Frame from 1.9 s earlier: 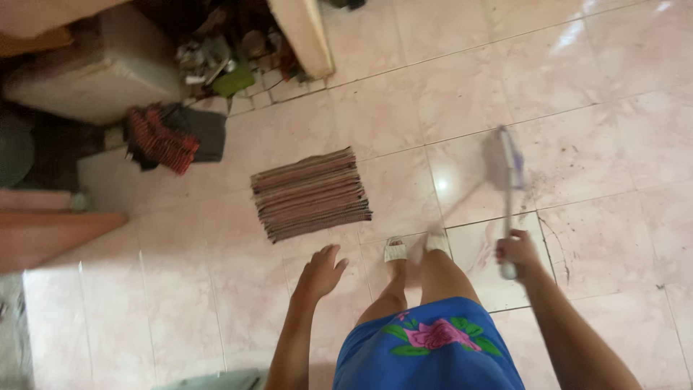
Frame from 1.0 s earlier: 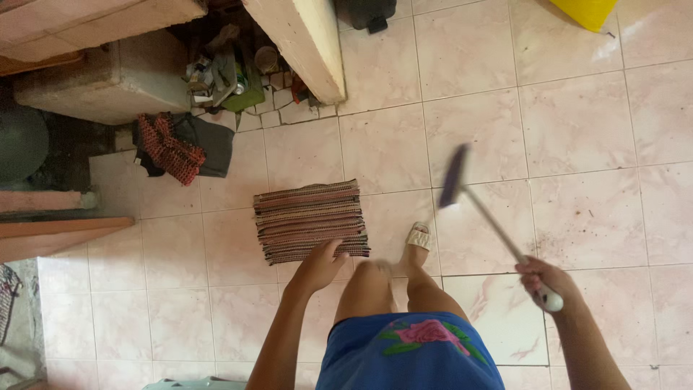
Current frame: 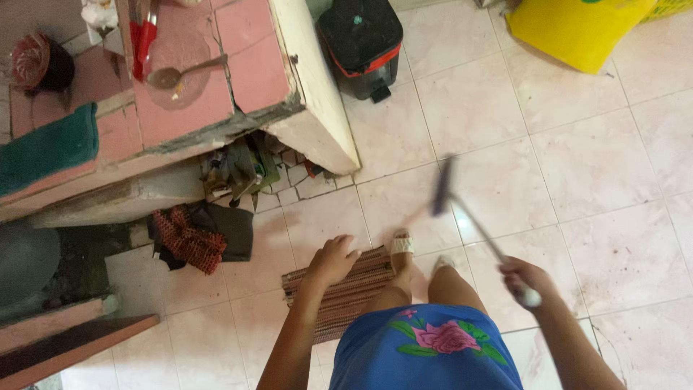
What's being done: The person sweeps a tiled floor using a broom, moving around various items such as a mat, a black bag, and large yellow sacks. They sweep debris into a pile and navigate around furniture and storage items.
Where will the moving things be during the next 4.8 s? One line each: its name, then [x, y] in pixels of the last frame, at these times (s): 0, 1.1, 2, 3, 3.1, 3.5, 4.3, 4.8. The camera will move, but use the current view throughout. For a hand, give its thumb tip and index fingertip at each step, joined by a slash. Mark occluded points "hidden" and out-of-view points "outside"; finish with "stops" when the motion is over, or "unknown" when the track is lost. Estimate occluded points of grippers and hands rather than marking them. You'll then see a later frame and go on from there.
long-handled broom with purple bristles: [480, 231] [496, 143] outside [473, 15] [486, 27] [487, 59] [410, 36] [413, 20]
black pedal bin with red rim: [361, 46] [361, 46] [360, 29] [382, 64] [386, 75] [385, 141] [394, 127] [394, 127]
left hand: [359, 251]/[350, 237] [393, 113]/[383, 110] [353, 46]/[339, 53] [386, 90]/[384, 94] [389, 99]/[387, 104] [388, 168]/[384, 169] [371, 77]/[363, 71] outside
right hand: [502, 264]/[500, 260] [536, 166]/[524, 168] [440, 13]/[457, 11] [474, 28]/[470, 30] [494, 42]/[487, 48] [522, 82]/[512, 84] [434, 47]/[436, 46] [437, 30]/[442, 29]

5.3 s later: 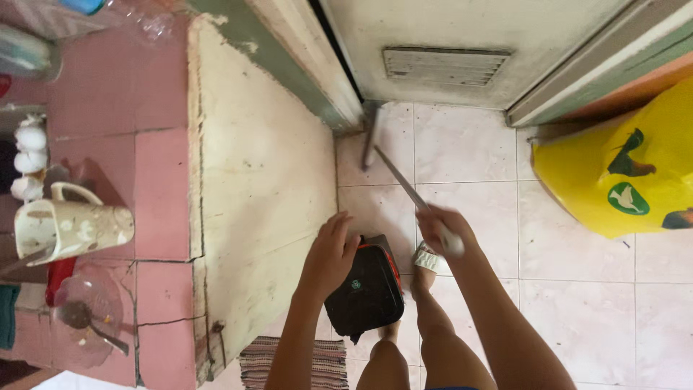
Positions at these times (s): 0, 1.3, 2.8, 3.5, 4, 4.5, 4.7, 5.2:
long-handled broom with purple bristles: [404, 182] [523, 225] [522, 244] [479, 245] [587, 388] outside outside outside
partly empty yellow rice sack: [623, 168] [623, 168] [623, 168] [623, 168] [623, 168] [623, 168] outside [592, 136]
left hand: [357, 237]/[350, 217] [418, 251]/[412, 229] [449, 180]/[457, 166] [503, 227]/[510, 216] [592, 281]/[602, 268] outside outside outside
right hand: [424, 206]/[425, 212] [525, 265]/[528, 266] [520, 287]/[519, 289] [447, 291]/[462, 279] outside/[546, 389] outside outside outside

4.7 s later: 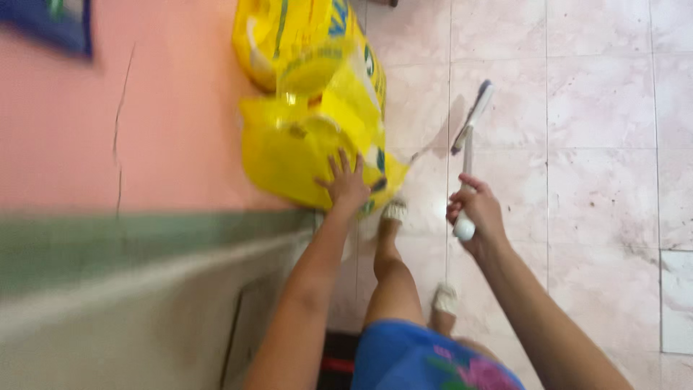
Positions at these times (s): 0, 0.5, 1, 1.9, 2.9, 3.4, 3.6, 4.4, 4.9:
long-handled broom with purple bristles: [468, 160] [393, 86] [397, 86] [508, 204] [535, 303] [573, 194] [599, 276] [664, 168] outside
partly empty yellow rice sack: [314, 146] [323, 181] [325, 183] [324, 164] stops
left hand: [369, 189]/[357, 156] [353, 137]/[340, 122] [371, 153]/[367, 145] [410, 218]/[403, 210] [488, 137]/[490, 127] [498, 124]/[496, 118] [531, 127]/[531, 121] [676, 154]/[668, 144] outside
right hand: [454, 202]/[459, 180] [379, 114]/[390, 105] [389, 120]/[405, 110] [515, 236]/[515, 228] [510, 315]/[506, 322] [549, 237]/[545, 240] [565, 318]/[561, 322] [632, 198]/[625, 199] outside

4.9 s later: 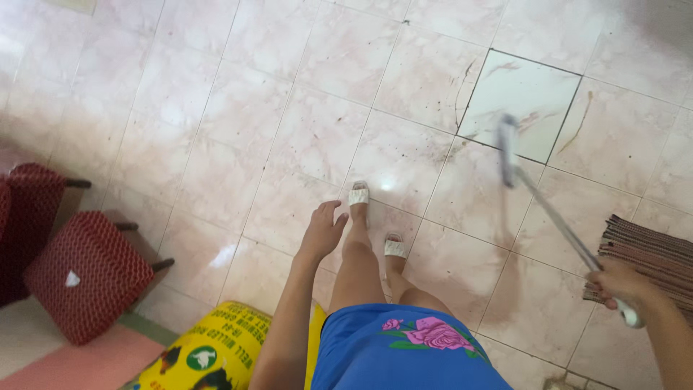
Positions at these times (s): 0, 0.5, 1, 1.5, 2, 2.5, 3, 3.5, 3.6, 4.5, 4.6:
long-handled broom with purple bristles: [558, 220] [434, 183] [399, 122] [549, 133] [382, 70] [580, 39] [432, 40] outside outside outside outside
left hand: [345, 216]/[339, 204] [311, 161]/[305, 150] [298, 125]/[293, 116] [306, 113]/[301, 105] [348, 81]/[340, 76] [338, 68]/[331, 64] [297, 22]/[291, 21] outside outside outside outside
right hand: [586, 277]/[587, 271] [424, 226]/[431, 228] [434, 185]/[438, 163] [542, 163]/[538, 173] [414, 101]/[406, 100] [593, 84]/[599, 84] [430, 80]/[432, 80] outside outside outside outside

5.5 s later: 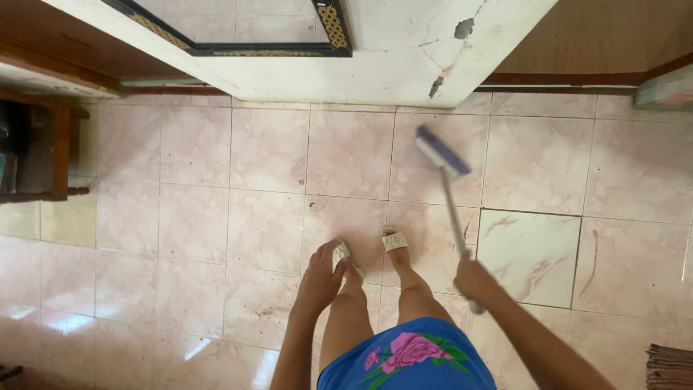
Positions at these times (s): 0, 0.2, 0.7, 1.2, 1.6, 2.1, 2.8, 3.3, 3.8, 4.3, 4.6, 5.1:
long-handled broom with purple bristles: [454, 217] [452, 220] [553, 265] [670, 181] [611, 162] [532, 167] [565, 116] [582, 96] [584, 95] [588, 109] [613, 73] [602, 80]
left hand: [346, 260]/[337, 242] [341, 254]/[335, 235] [385, 211]/[385, 191] [466, 191]/[462, 173] [459, 196]/[451, 179] [431, 215]/[424, 198] [458, 204]/[445, 187] [477, 216]/[460, 200] [486, 195]/[469, 181] [495, 186]/[477, 172] [494, 194]/[475, 178] [493, 201]/[473, 186]
right hand: [455, 269]/[459, 256] [472, 274]/[476, 257] [541, 325]/[556, 312] [641, 227]/[639, 233] [586, 205]/[598, 204] [542, 218]/[549, 199] [609, 155]/[597, 141] [654, 122]/[631, 112] [642, 108]/[624, 98] [652, 129]/[623, 112] [690, 92]/[654, 71] [686, 93]/[649, 79]

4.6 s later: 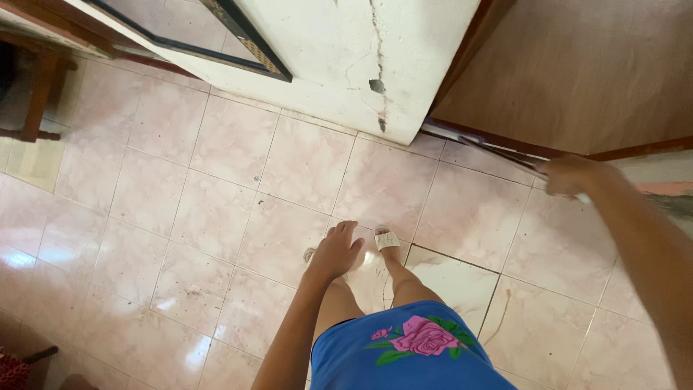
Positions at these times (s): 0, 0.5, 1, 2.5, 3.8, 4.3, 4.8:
long-handled broom with purple bristles: [507, 159] [500, 162] [521, 189] [286, 215] [220, 175] [182, 142] [170, 137]
left hand: [361, 241]/[354, 223] [359, 247]/[351, 230] [350, 253]/[343, 236] [208, 297]/[202, 289] [137, 249]/[136, 246] [127, 229]/[127, 224] [84, 198]/[84, 193]
right hand: [556, 194]/[540, 166] [556, 194]/[538, 172] [594, 228]/[584, 199] [304, 243]/[310, 237] [237, 196]/[239, 192] [208, 151]/[213, 139] [180, 155]/[192, 152]

